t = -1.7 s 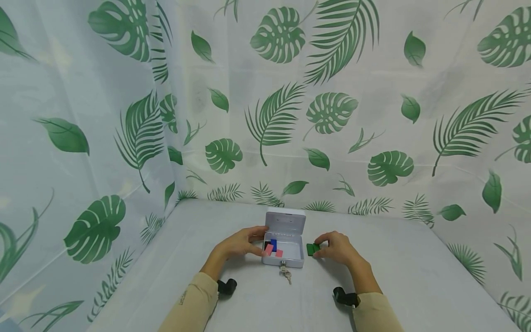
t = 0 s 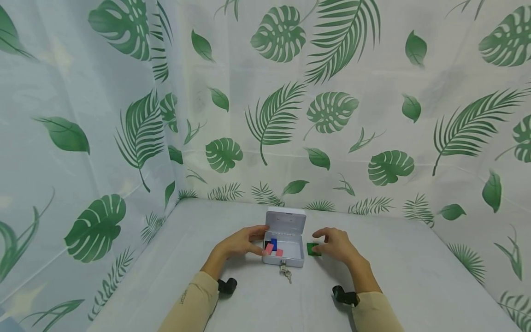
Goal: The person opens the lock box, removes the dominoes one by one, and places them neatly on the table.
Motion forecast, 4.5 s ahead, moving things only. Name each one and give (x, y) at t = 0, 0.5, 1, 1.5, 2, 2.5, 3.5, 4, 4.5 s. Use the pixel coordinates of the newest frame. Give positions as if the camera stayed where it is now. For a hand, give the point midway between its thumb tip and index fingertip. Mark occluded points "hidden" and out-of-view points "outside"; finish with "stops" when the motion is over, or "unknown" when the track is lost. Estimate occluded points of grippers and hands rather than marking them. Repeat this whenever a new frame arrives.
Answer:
right hand: (321, 242) (317, 237) (312, 233) (308, 233) (303, 233) (298, 236) (290, 242) (289, 243) (290, 237)

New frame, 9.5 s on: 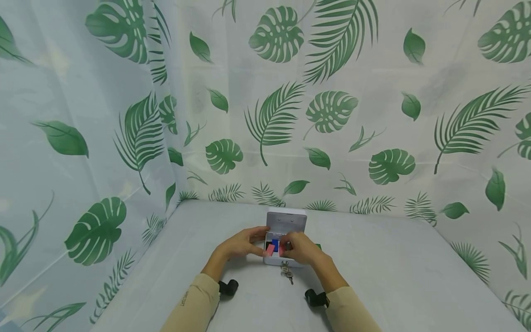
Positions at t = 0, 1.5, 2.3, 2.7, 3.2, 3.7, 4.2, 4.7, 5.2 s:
pink domino: (282, 250) (290, 242) (294, 241) (297, 241) (301, 239) (306, 239) (309, 238) (312, 238) (315, 238)
right hand: (289, 250) (297, 243) (302, 241) (305, 240) (309, 238) (314, 238) (317, 238) (320, 238) (322, 238)

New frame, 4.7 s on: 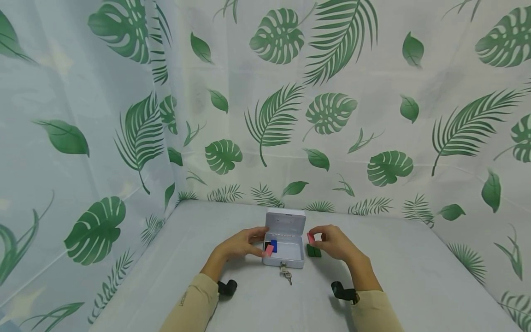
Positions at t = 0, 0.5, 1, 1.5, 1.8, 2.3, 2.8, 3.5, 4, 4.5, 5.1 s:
pink domino: (311, 239) (314, 239) (316, 239) (320, 242) (321, 243) (323, 246) (324, 248) stops
right hand: (319, 238) (321, 239) (324, 240) (327, 243) (329, 245) (329, 246) (330, 247) stops

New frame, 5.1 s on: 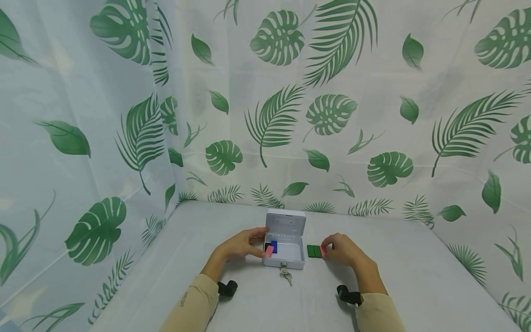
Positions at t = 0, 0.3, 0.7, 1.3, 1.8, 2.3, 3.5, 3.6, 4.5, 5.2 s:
right hand: (330, 252) (330, 252) (331, 246) (323, 239) (312, 235) (304, 235) (295, 237) (294, 237) (288, 239) (283, 244)

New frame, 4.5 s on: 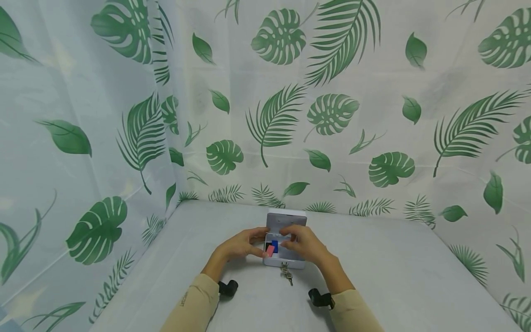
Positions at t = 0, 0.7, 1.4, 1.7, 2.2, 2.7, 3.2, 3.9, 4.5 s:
right hand: (289, 239) (284, 244) (282, 247) (281, 248) (278, 249) stops

